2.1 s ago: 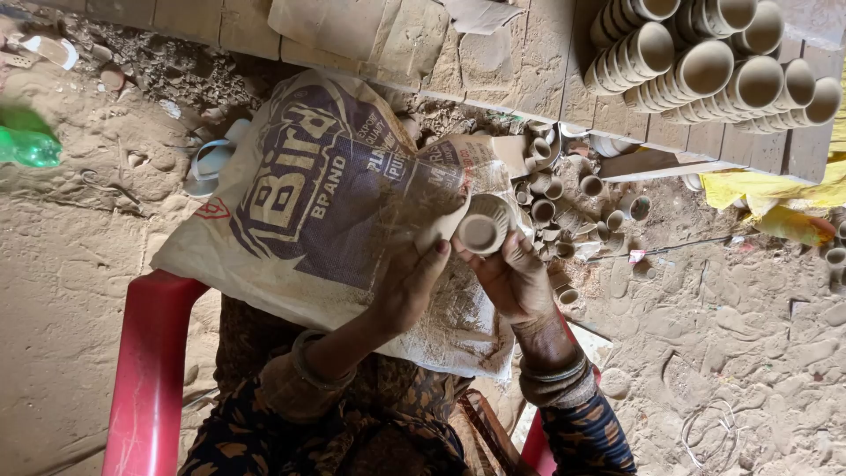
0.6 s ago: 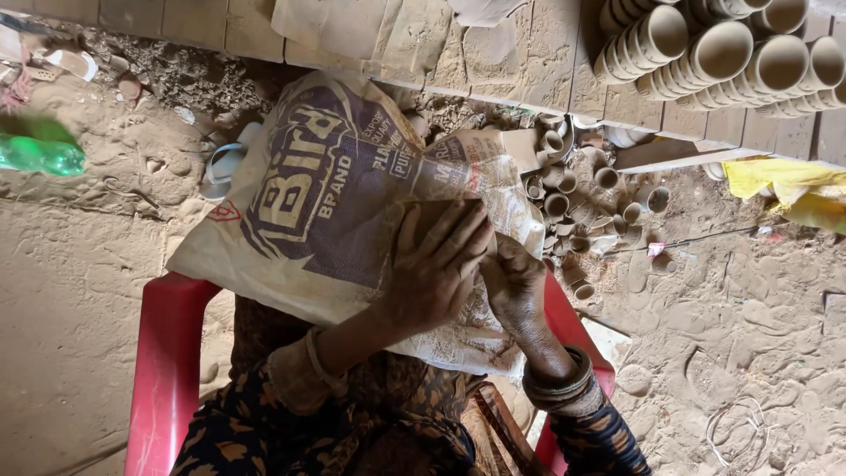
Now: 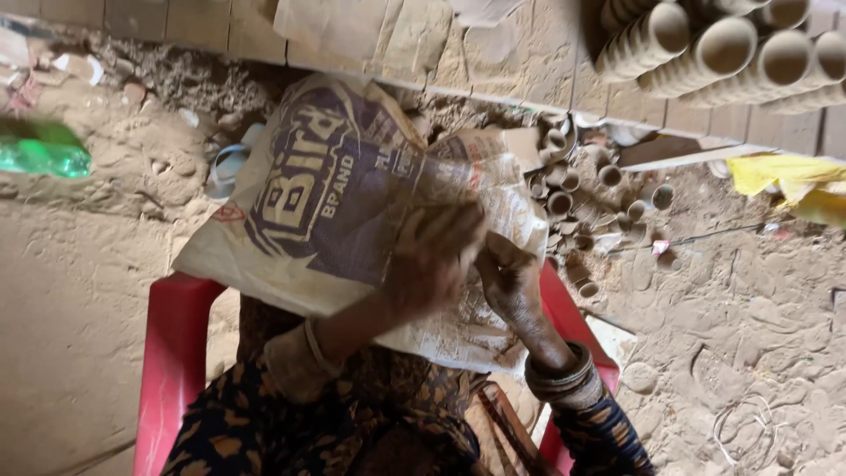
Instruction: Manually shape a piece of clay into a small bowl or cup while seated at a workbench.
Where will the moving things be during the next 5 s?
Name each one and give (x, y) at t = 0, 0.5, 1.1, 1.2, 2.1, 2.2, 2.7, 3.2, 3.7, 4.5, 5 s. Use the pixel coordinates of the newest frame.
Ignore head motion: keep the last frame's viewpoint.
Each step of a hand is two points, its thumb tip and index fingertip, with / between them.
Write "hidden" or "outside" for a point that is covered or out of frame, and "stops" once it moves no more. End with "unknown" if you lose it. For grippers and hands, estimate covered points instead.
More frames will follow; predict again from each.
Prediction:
small ribbed clay cup: hidden (481, 220) (485, 223) hidden hidden hidden (475, 225) (464, 238) (469, 238) (441, 239) (524, 183)
dusty piece of sandpaper: (436, 222) (433, 202) (455, 210) (447, 219) (450, 225) (450, 217) (437, 228) (448, 183) (445, 207) (433, 178) (338, 138)
left hand: (474, 242)/(483, 217) (446, 227)/(458, 186) (478, 239)/(484, 218) (483, 253)/(493, 222) (477, 263)/(489, 233) (477, 270)/(490, 235) (439, 206)/(456, 207) (445, 197)/(455, 187) (428, 218)/(460, 185) (419, 183)/(435, 144) (296, 109)/(333, 95)
right hand: (481, 250)/(473, 246) (484, 251)/(487, 231) (480, 251)/(483, 237) (487, 248)/(488, 231) (487, 250)/(488, 239) (480, 249)/(481, 241) (484, 260)/(484, 248) (474, 268)/(474, 255) (496, 251)/(477, 227) (442, 263)/(441, 258) (539, 218)/(519, 200)

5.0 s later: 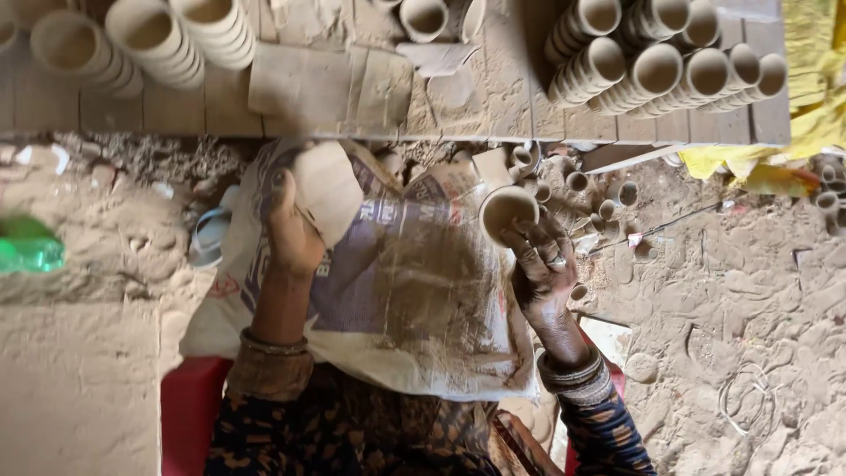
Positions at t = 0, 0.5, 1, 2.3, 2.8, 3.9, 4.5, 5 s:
small ribbed clay cup: (509, 216) (583, 139) (729, 40) (717, 27) stops
dusty piece of sandpaper: (326, 192) (347, 208) (345, 208) (359, 201) (358, 206) (454, 218) (421, 218) (392, 244)
patterned clay cup: hidden hidden hidden (438, 54) (468, 121) (464, 268) (508, 258) (585, 272)
left hand: (284, 172)/(316, 152) (307, 184)/(336, 178) (307, 181)/(338, 171) (322, 179)/(358, 176) (321, 180)/(359, 179) (430, 218)/(464, 187) (391, 222)/(414, 186) (360, 278)/(374, 260)
right hand: (527, 242)/(506, 229) (579, 172)/(581, 164) (715, 59)/(717, 54) (461, 66)/(454, 46) (484, 121)/(453, 113) (446, 308)/(485, 239) (489, 301)/(528, 232) (615, 221)/(543, 257)

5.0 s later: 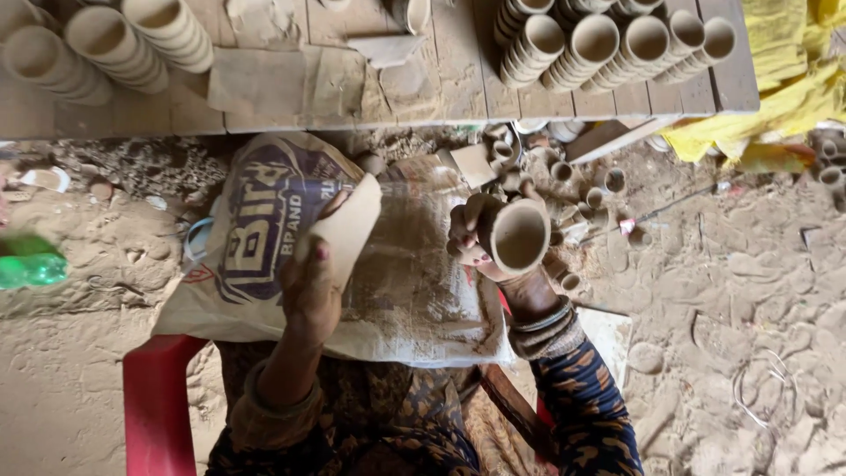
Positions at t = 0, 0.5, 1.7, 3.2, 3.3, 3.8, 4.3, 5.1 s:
dusty piece of sandpaper: (346, 231) (393, 241) (376, 269) (370, 260) hidden hidden hidden hidden
patterned clay cup: (516, 235) (483, 258) hidden hidden hidden hidden (388, 277) (394, 289)
left hand: (317, 263)/(332, 247) (425, 322)/(436, 277) (450, 310)/(454, 311) (415, 274)/(418, 234) (412, 282)/(424, 249) (422, 233)/(424, 211) (386, 262)/(400, 237) (394, 242)/(411, 227)
right hand: (538, 185)/(475, 225) (502, 218)/(450, 249) (318, 264)/(327, 273) (292, 280)/(303, 287) (332, 278)/(340, 284) (340, 264)/(348, 268) (376, 287)/(398, 285) (423, 271)/(416, 264)

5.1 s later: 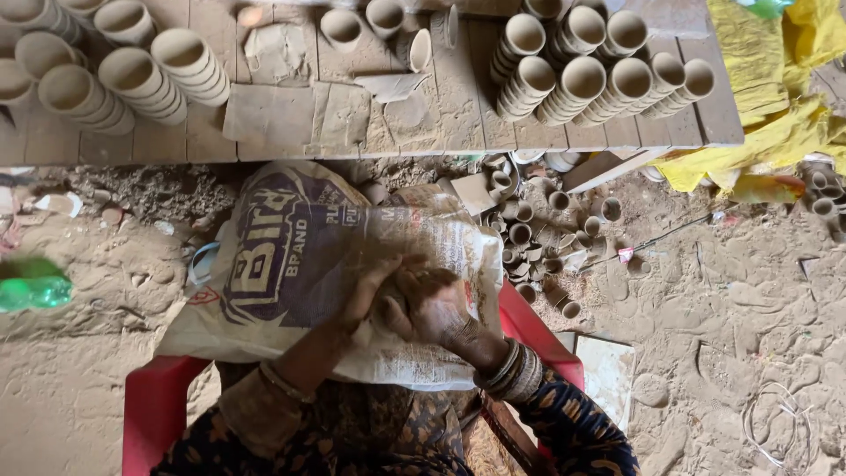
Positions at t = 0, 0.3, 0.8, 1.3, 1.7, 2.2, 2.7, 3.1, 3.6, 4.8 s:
dusty piece of sandpaper: hidden hidden (376, 291) (395, 267) (387, 264) (377, 262) (391, 292) (381, 286) (367, 277) (403, 301)
patterned clay cup: (394, 304) (396, 304) (399, 304) (410, 301) (407, 294) (403, 284) (403, 292) (432, 289) (450, 277) (441, 276)
left hand: (398, 257)/(415, 242) (438, 308)/(439, 271) (383, 244)/(404, 234) (398, 260)/(417, 248) (434, 322)/(436, 275) (393, 250)/(402, 234) (408, 252)/(422, 243) (416, 257)/(425, 228) (352, 238)/(371, 229) (409, 266)/(416, 257)
right hand: (423, 287)/(416, 280) (400, 264)/(414, 252) (413, 280)/(425, 263) (424, 278)/(437, 261) (393, 260)/(402, 245) (398, 261)/(397, 253) (401, 268)/(400, 259) (418, 270)/(417, 249) (480, 242)/(438, 248) (435, 259)/(428, 242)

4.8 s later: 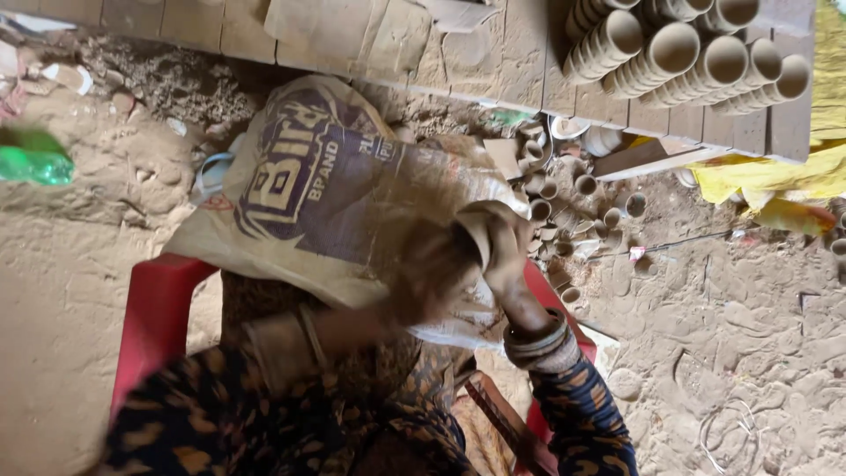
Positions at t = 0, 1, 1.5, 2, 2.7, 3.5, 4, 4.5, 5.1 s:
dusty piece of sandpaper: (436, 258) (372, 200) (425, 237) (429, 240) (426, 263) (403, 224) (437, 285) (427, 275) (435, 292)
patterned clay cup: (476, 241) (487, 236) (444, 223) (450, 230) (451, 256) (437, 235) (468, 256) (448, 270) (470, 263)
left hand: (449, 223)/(461, 215) (384, 217)/(383, 211) (448, 252)/(445, 249) (447, 240)/(447, 238) (450, 267)/(454, 261) (442, 250)/(440, 243) (460, 276)/(461, 273) (450, 280)/(449, 277) (462, 284)/(466, 281)
right hand: (475, 222)/(470, 203) (459, 256)/(476, 198) (449, 209)/(447, 195) (447, 211)/(445, 198) (455, 235)/(463, 221) (450, 222)/(455, 213) (470, 234)/(449, 212) (453, 232)/(444, 223) (465, 243)/(453, 234)

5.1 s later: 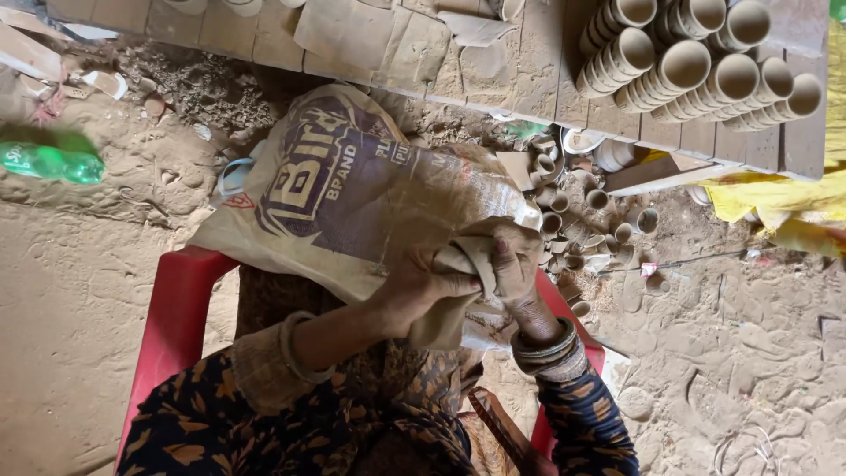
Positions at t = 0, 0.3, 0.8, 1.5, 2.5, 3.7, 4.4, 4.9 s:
dusty piece of sandpaper: (447, 291) (421, 273) (413, 232) (445, 250) (380, 250) (453, 278) (435, 242) (426, 238)
patterned clay cup: (481, 264) (450, 251) (454, 248) (466, 244) (495, 228) (476, 262) (459, 240) (453, 254)
left hand: (474, 283)/(477, 281) (448, 265)/(449, 267) (448, 271)/(442, 264) (462, 254)/(464, 251) (388, 222)/(393, 210) (467, 286)/(474, 283) (465, 250)/(458, 247) (465, 271)/(454, 267)
right hand: (476, 245)/(464, 236) (451, 222)/(441, 218) (455, 230)/(455, 216) (472, 224)/(453, 218) (532, 194)/(474, 194) (473, 249)/(469, 229) (470, 233)/(462, 224) (458, 231)/(455, 220)

